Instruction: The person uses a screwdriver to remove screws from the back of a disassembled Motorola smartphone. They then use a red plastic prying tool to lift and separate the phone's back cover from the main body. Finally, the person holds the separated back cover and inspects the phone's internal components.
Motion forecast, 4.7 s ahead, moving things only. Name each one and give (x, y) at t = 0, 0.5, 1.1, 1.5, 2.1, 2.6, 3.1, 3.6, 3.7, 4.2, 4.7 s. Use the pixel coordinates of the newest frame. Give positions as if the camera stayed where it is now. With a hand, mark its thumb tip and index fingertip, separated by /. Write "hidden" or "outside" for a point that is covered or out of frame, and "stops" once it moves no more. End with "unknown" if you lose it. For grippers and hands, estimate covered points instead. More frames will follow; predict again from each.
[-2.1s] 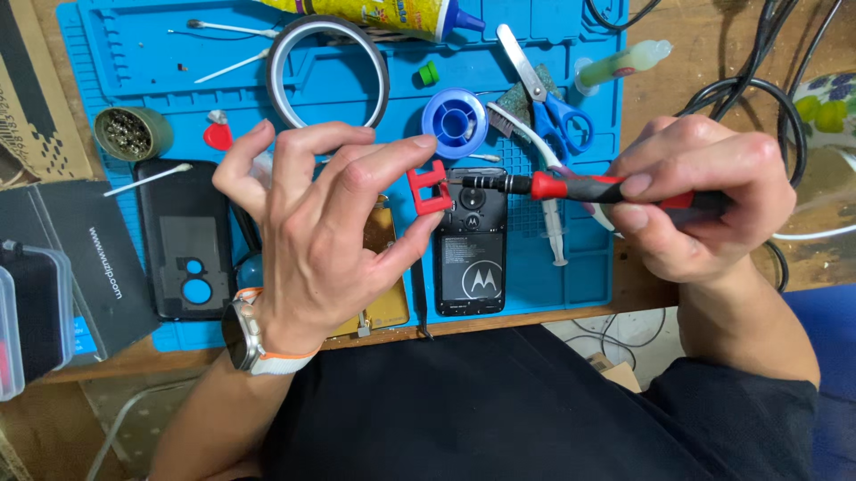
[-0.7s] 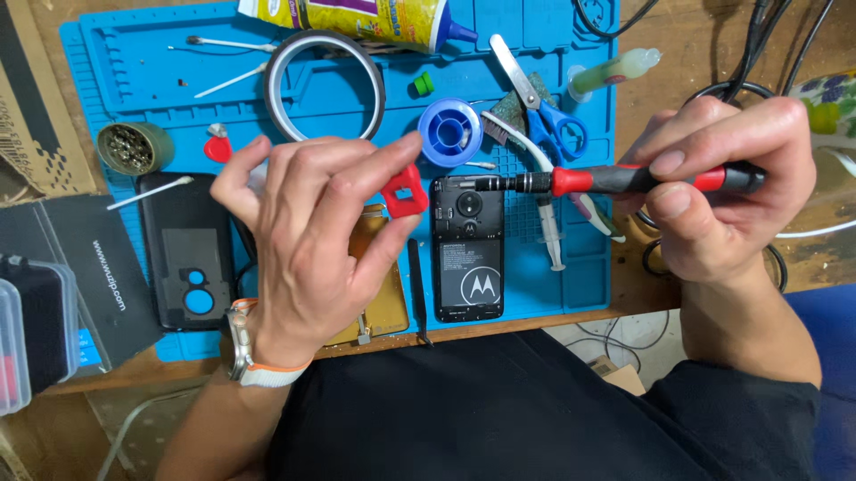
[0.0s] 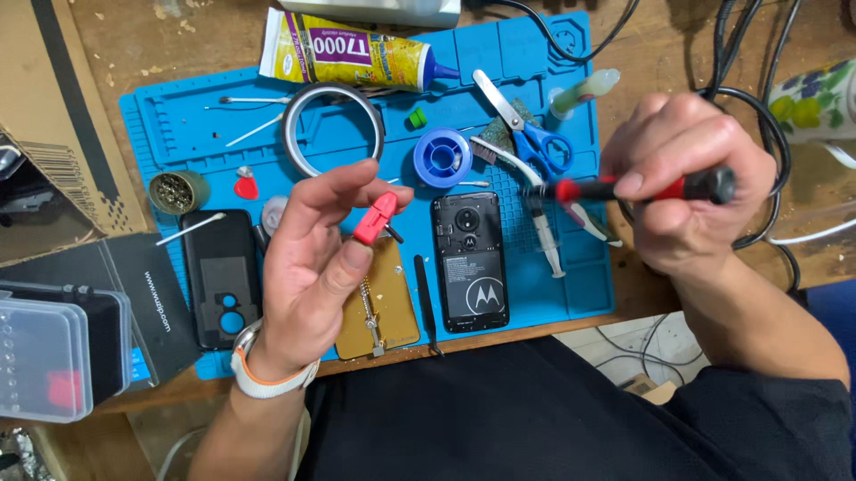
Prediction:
red and black screwdriver: (622, 188) (448, 228) (448, 232) (471, 195) (431, 197) (572, 202) (499, 249) (551, 235) (551, 236) (576, 247) (570, 254)
red plastic magnetizer block: (376, 218) (367, 221) (345, 214) (346, 203) (380, 198) (391, 211) (384, 209) stops
small metal screwdriver bit: (395, 232) (395, 232) (377, 236) (419, 198) (395, 179) (391, 172) stops
left hand: (360, 245)/(366, 170) (354, 269)/(341, 188) (320, 255)/(325, 180) (334, 242)/(320, 183) (372, 211)/(366, 168) (382, 208)/(381, 193) (390, 216)/(388, 206) (439, 271)/(418, 248) (431, 267)/(418, 251) (423, 267)/(418, 262) (426, 273)/(421, 267)
right hand: (647, 206)/(630, 181) (403, 278)/(413, 216) (391, 246)/(397, 234) (429, 215)/(443, 193) (425, 189)/(409, 172) (605, 244)/(580, 198) (479, 286)/(477, 249) (609, 264)/(569, 224) (608, 267)/(570, 228) (661, 275)/(603, 239) (643, 276)/(596, 246)

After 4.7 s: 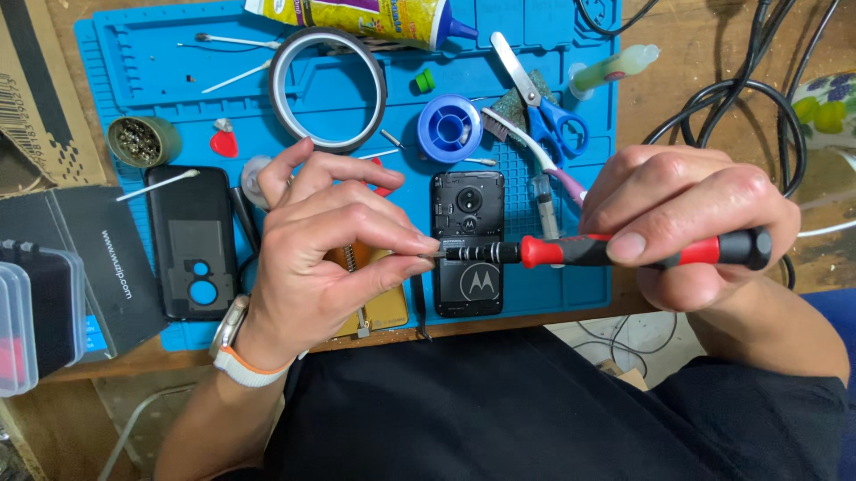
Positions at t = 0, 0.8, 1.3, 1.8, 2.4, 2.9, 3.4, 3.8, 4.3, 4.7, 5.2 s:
red and black screwdriver: (595, 250) (584, 240) (660, 151) (602, 169) (534, 180) (449, 188) (435, 189) (432, 190) (567, 204) (550, 224) (543, 222)
left hand: (428, 257)/(424, 250) (447, 241)/(431, 222) (416, 203)/(414, 219) (412, 200)/(398, 231) (415, 238)/(419, 225) (413, 249)/(418, 233) (419, 262)/(417, 232) (418, 254)/(416, 236) (411, 222)/(385, 228) (425, 232)/(414, 217) (419, 223)/(414, 213)
right hand: (680, 283)/(624, 243) (656, 277)/(610, 231) (701, 172)/(782, 101) (609, 172)/(629, 154) (546, 174)/(550, 179) (457, 174)/(468, 176) (441, 179)/(454, 178) (435, 187)/(454, 181) (592, 217)/(634, 200) (568, 238)/(607, 231) (562, 235)/(596, 231)

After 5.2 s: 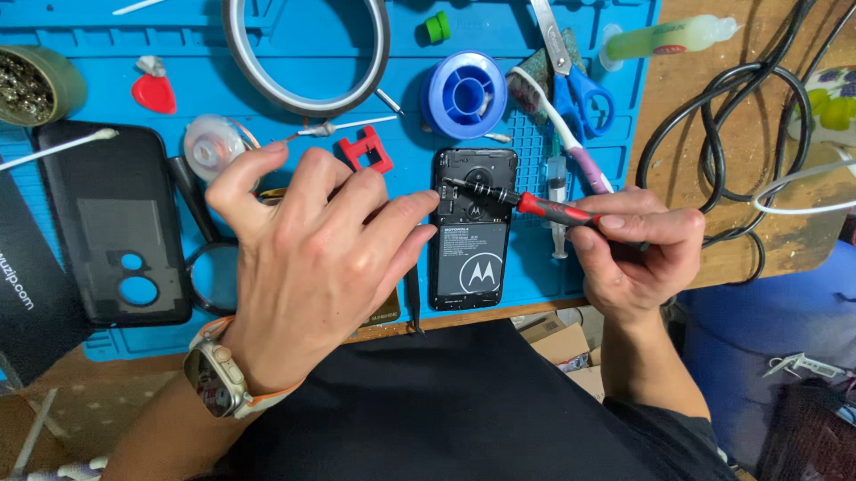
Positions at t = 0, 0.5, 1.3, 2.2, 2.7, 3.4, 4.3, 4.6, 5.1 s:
red and black screwdriver: (562, 214) (562, 215) (566, 225) (566, 225) (565, 218) (563, 219) (608, 204) (582, 219) (574, 206)
left hand: (425, 211)/(422, 202) (422, 202)/(427, 193) (429, 196)/(430, 192) (420, 195)/(422, 188) (421, 196)/(423, 187) (396, 166)/(433, 190) (393, 184)/(435, 192) (424, 184)/(436, 195) (427, 184)/(440, 191)
right hand: (582, 230)/(623, 229) (577, 230)/(618, 233) (576, 240)/(605, 242) (577, 243)/(604, 245) (579, 233)/(608, 235) (576, 235)/(605, 233) (606, 201)/(608, 166) (582, 225)/(592, 189) (571, 215)/(692, 221)

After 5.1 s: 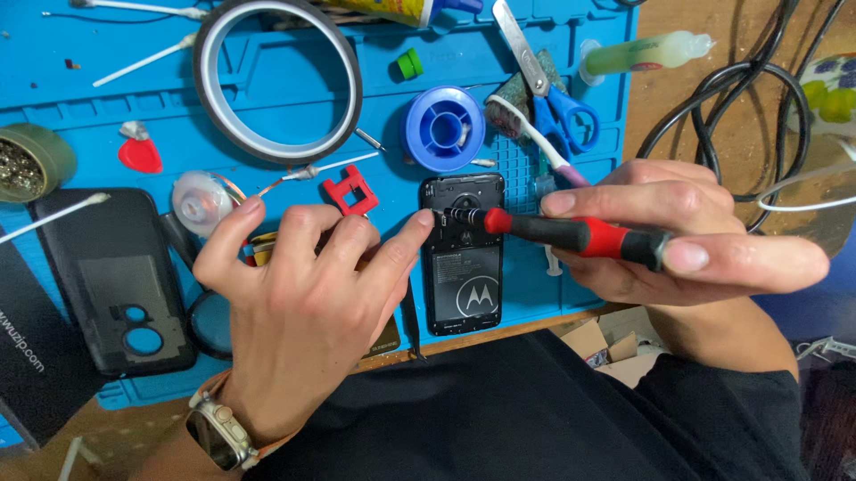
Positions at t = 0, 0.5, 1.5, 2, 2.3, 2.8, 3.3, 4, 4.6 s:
red and black screwdriver: (555, 231) (553, 232) (502, 308) (506, 287) (507, 276) (509, 264) (573, 304) (505, 297) (499, 301)
left hand: (407, 218)/(420, 225) (410, 223)/(421, 227) (530, 323)/(480, 305) (536, 341)/(491, 310) (488, 313)/(479, 306) (523, 316)/(495, 276) (542, 407)/(562, 321) (462, 393)/(482, 295) (428, 299)/(497, 294)
right hand: (556, 237)/(671, 247) (556, 244)/(561, 216) (525, 322)/(497, 330) outside (813, 265)/outside (710, 239)/(732, 136) (597, 255)/(572, 157) (501, 320)/(440, 276) (485, 378)/(406, 259)

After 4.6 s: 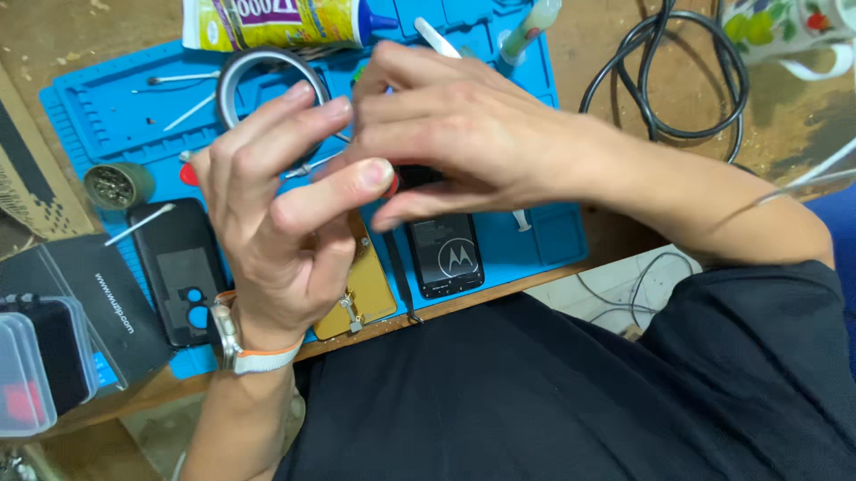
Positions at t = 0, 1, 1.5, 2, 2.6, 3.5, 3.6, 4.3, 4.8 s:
red and black screwdriver: (391, 184) (373, 183) (364, 182) (366, 179) (354, 163) (367, 167) (370, 163) (346, 158) (341, 162)
left hand: (337, 184)/(379, 172) (328, 197)/(387, 168) (365, 183)/(338, 176) (368, 193)/(341, 185) (388, 164)/(344, 183) (395, 180)/(346, 168) (382, 173)/(343, 167) (335, 168)/(298, 147) (337, 166)/(300, 151)
right hand: (379, 229)/(334, 174) (358, 233)/(396, 169) (627, 208)/(628, 173) (635, 171)/(627, 160) (609, 163)/(608, 156) (601, 160)/(599, 156) (600, 159)/(598, 155) (589, 160)/(587, 154) (583, 156)/(584, 152)

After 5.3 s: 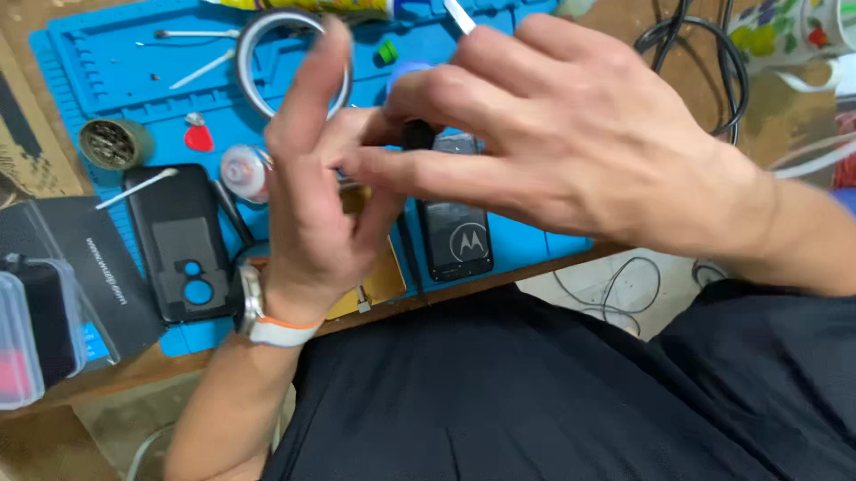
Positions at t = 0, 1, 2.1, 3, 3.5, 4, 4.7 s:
left hand: (404, 165)/(325, 44) (367, 170)/(335, 151) (400, 165)/(382, 170) (403, 174)/(374, 191) (369, 176)/(380, 169) (305, 166)/(305, 103) (319, 189)/(293, 99)
right hand: (428, 133)/(351, 146) (429, 94)/(443, 123) (419, 124)/(450, 135) (429, 136)/(443, 146) (445, 142)/(450, 153) (447, 117)/(442, 128) (440, 126)/(418, 138)

